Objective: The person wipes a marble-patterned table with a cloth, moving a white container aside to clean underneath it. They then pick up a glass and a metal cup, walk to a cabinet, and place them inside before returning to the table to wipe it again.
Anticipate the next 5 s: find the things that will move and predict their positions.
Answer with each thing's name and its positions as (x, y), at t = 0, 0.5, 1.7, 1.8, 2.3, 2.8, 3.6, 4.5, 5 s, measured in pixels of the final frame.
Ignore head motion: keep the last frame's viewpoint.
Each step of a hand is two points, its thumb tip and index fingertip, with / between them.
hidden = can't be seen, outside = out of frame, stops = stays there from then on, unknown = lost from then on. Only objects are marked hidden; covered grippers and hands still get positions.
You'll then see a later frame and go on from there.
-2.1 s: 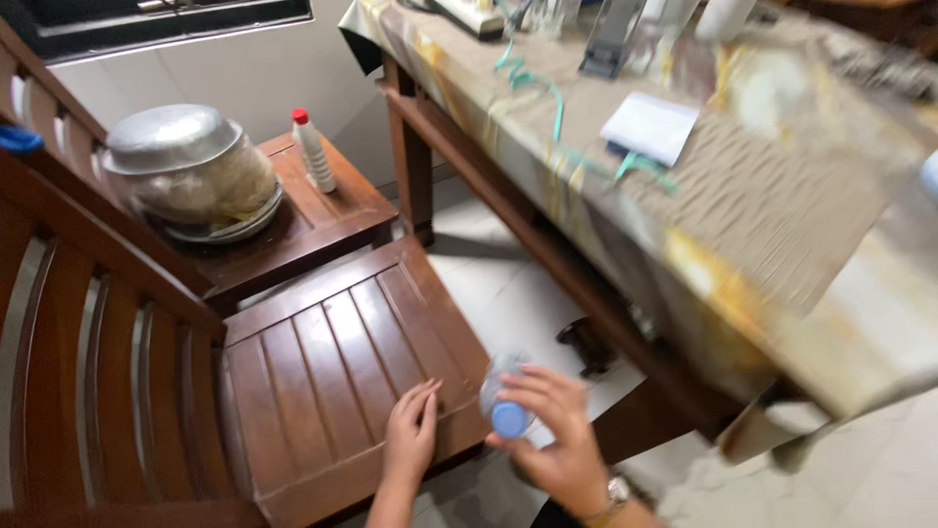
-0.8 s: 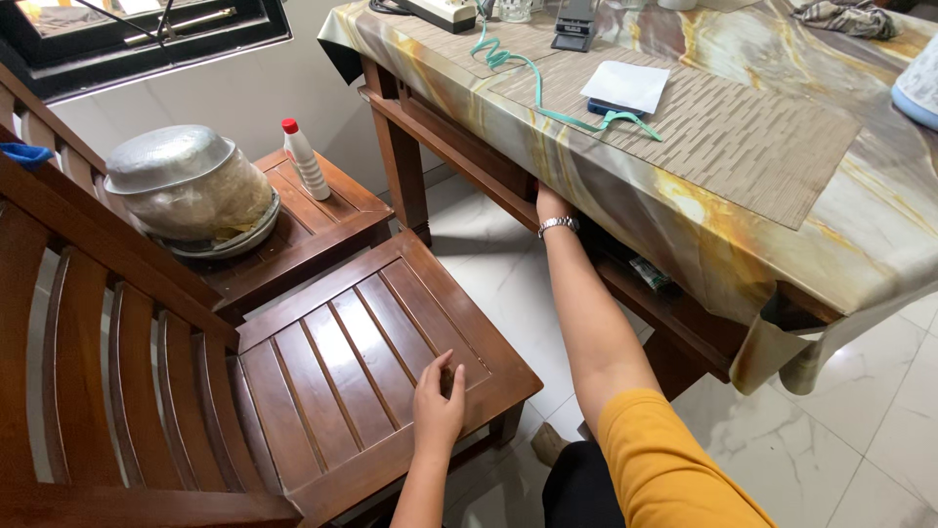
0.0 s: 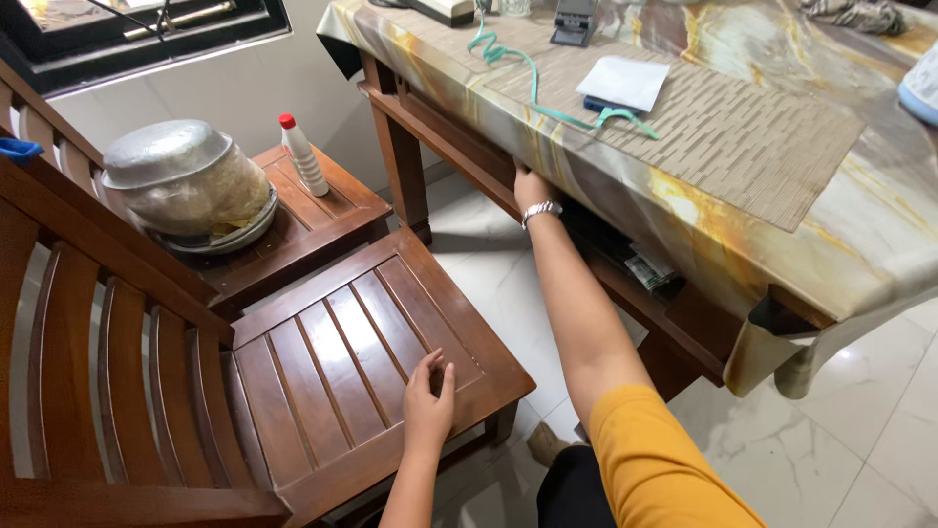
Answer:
left hand: (449, 366)/(440, 351) (452, 369)/(440, 354) (417, 324)/(409, 303) (417, 307)/(412, 287) (552, 282)/(553, 281) (832, 93)/(794, 132) (710, 118)/(721, 156) (804, 205)/(734, 205) (756, 183)/(715, 198)
right hand: (516, 159)/(534, 156) (502, 235)/(510, 197) (474, 276)/(478, 247) (490, 289)/(488, 262) (919, 256)/(802, 250) outside outside outside/(894, 178) (872, 158)/(816, 174)

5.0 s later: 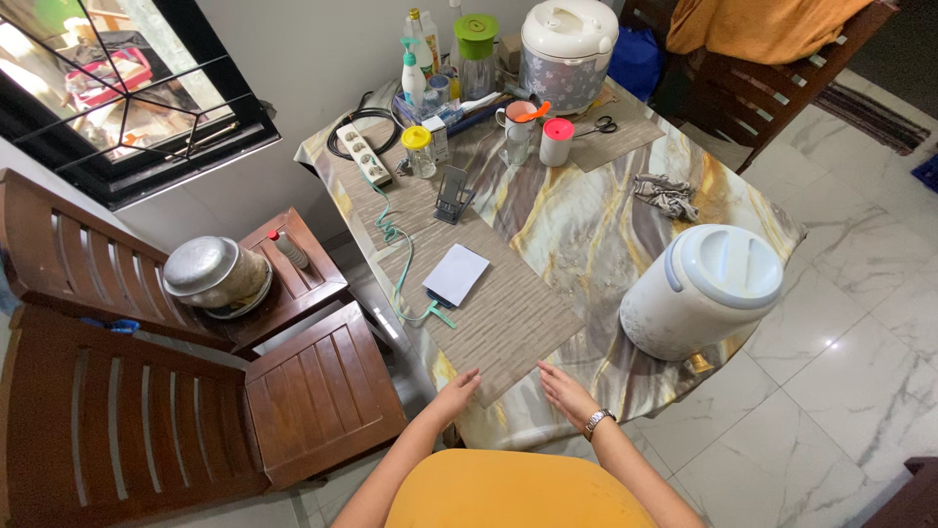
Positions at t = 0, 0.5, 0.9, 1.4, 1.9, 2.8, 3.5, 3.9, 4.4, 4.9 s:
grey power cord: hidden hidden hidden hidden hidden (419, 167) (413, 167) (412, 168) (395, 135) (395, 135)
left hand: (479, 377)/(478, 368) (414, 333)/(422, 326) (402, 312)/(412, 309) (410, 273)/(419, 269) (391, 146)/(393, 154) (398, 128)/(392, 133) (401, 98)/(398, 96) (407, 106)/(406, 103) (391, 129)/(393, 99) (440, 156)/(434, 133)
right hand: (542, 372)/(536, 361) (487, 367)/(501, 350) (473, 401)/(490, 370) (482, 384)/(502, 359) (496, 239)/(507, 229) (486, 194)/(495, 192) (479, 197)/(487, 195) (483, 205)/(490, 204) (475, 201)/(482, 198) (475, 203)/(483, 202)

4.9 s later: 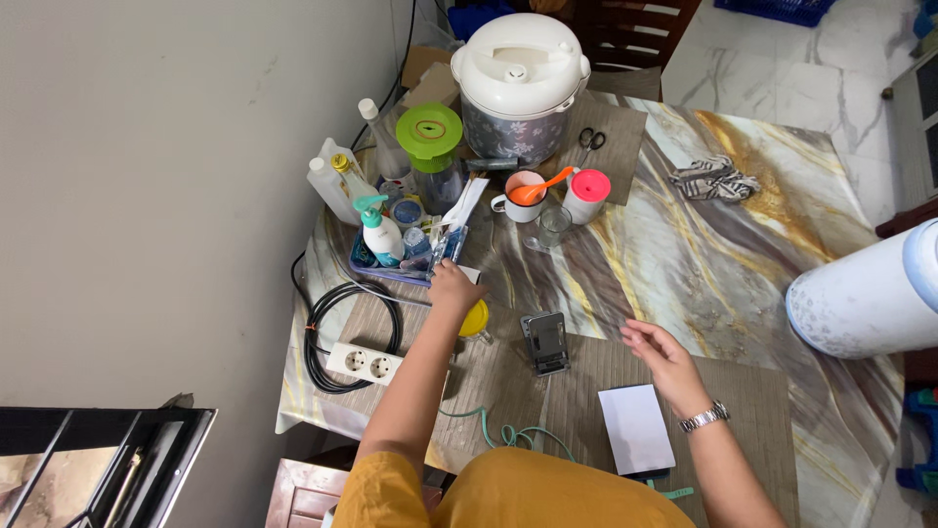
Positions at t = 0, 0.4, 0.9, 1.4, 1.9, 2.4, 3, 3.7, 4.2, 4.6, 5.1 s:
small white box: (469, 276) (467, 265) (339, 264) (309, 223) (330, 218) (342, 226) stops
glass mug with yellow lid: (473, 321) (473, 321) (473, 321) (473, 321) (473, 321) (473, 321) (476, 305) (475, 282) (474, 278) (470, 284) (456, 294)
left hand: (483, 288)/(446, 264) (479, 275)/(452, 254) (345, 268)/(311, 252) (316, 226)/(287, 211) (340, 226)/(313, 209) (428, 332)/(391, 296) (485, 325)/(460, 287) (487, 300)/(458, 265) (488, 298)/(454, 257) (483, 303)/(453, 268) (473, 310)/(436, 276)
right hand: (637, 338)/(627, 324) (665, 342)/(653, 330) (662, 336)/(650, 324) (648, 331)/(639, 319) (652, 333)/(643, 323) (654, 332)/(645, 321) (682, 358)/(672, 345) (703, 363)/(693, 349) (688, 360)/(678, 348) (686, 363)/(676, 350) (629, 314)/(623, 310)

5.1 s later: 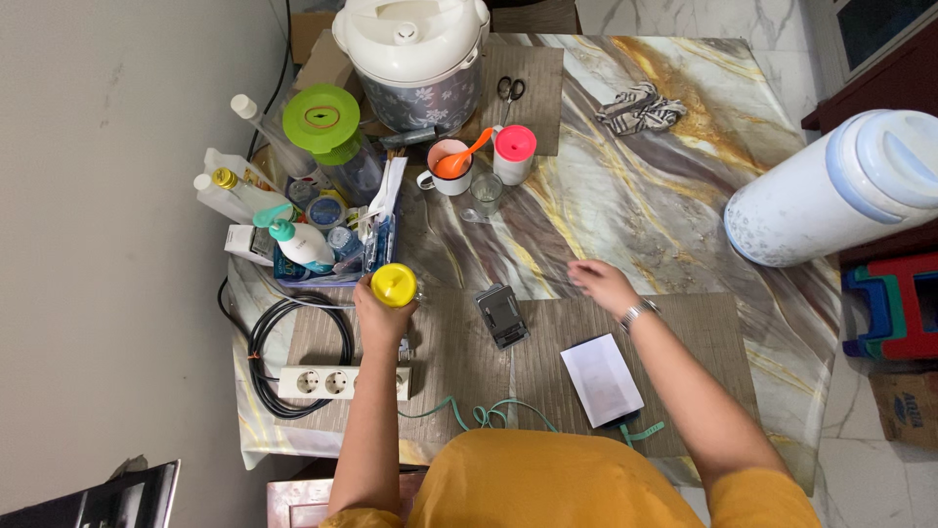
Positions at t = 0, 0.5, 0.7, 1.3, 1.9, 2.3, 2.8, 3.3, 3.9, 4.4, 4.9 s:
clear plastic spoon: (481, 219) (487, 223) (484, 222) (478, 247) (491, 255) (494, 257) (541, 280) (681, 348) (782, 377) (894, 342) outside
left hand: (416, 301)/(369, 274) (419, 350)/(350, 310) (409, 353)/(343, 317) (433, 294)/(391, 261) (439, 301)/(398, 271) (437, 306)/(396, 275) (499, 322)/(478, 288) (666, 353)/(666, 329) (813, 397)/(806, 357) (932, 353)/outside outside
right hand: (575, 270)/(569, 266) (495, 222)/(498, 227) (498, 224)/(495, 226) (517, 251)/(518, 240) (536, 262)/(539, 248) (542, 264)/(545, 250) (575, 287)/(574, 276) (730, 359)/(721, 346) (851, 385)/(827, 382) outside outside

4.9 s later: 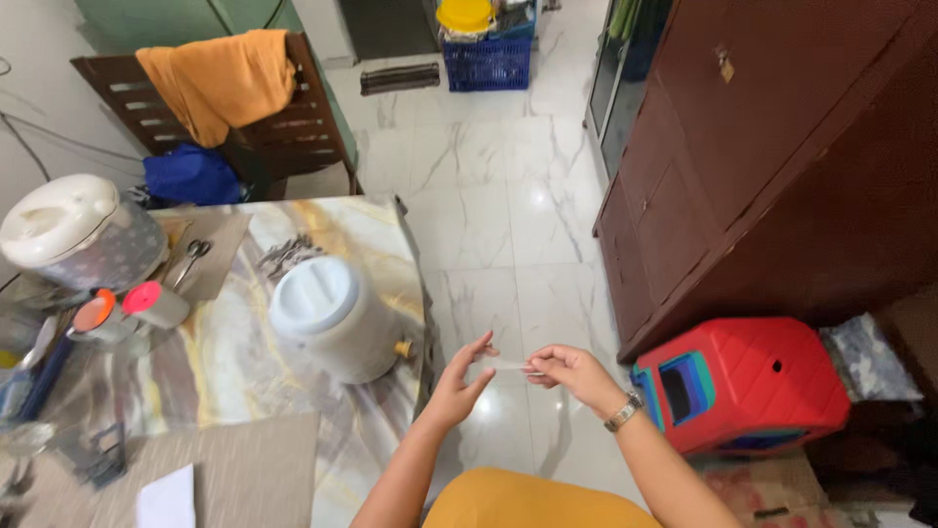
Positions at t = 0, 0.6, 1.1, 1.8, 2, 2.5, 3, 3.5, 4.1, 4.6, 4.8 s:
clear plastic spoon: (506, 364) (552, 191) (565, 90) outside outside outside outside outside hidden hidden hidden
left hand: (492, 374)/(487, 336) (542, 186)/(539, 145) (562, 71)/(565, 52) outside outside outside outside outside outside outside outside
right hand: (538, 364)/(529, 367) (580, 195)/(568, 200) (580, 90)/(573, 102) outside/(514, 0) outside outside outside outside outside/(514, 2) outside outside

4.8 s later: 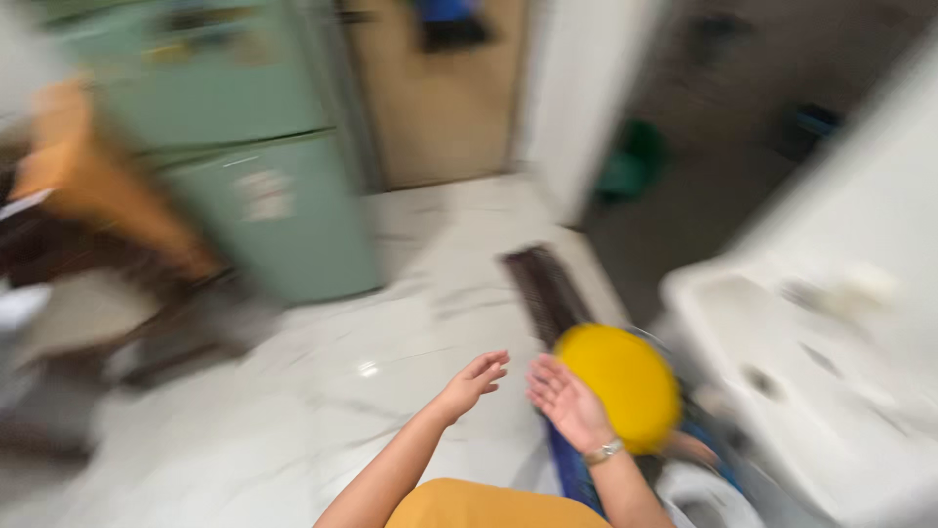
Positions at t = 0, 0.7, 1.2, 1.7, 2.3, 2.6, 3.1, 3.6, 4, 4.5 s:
left hand: (495, 367)/(503, 354) outside/(125, 497) outside outside outside outside outside outside outside outside
right hand: (565, 368)/(543, 359) (193, 418)/(169, 434) outside outside outside outside outside outside outside outside

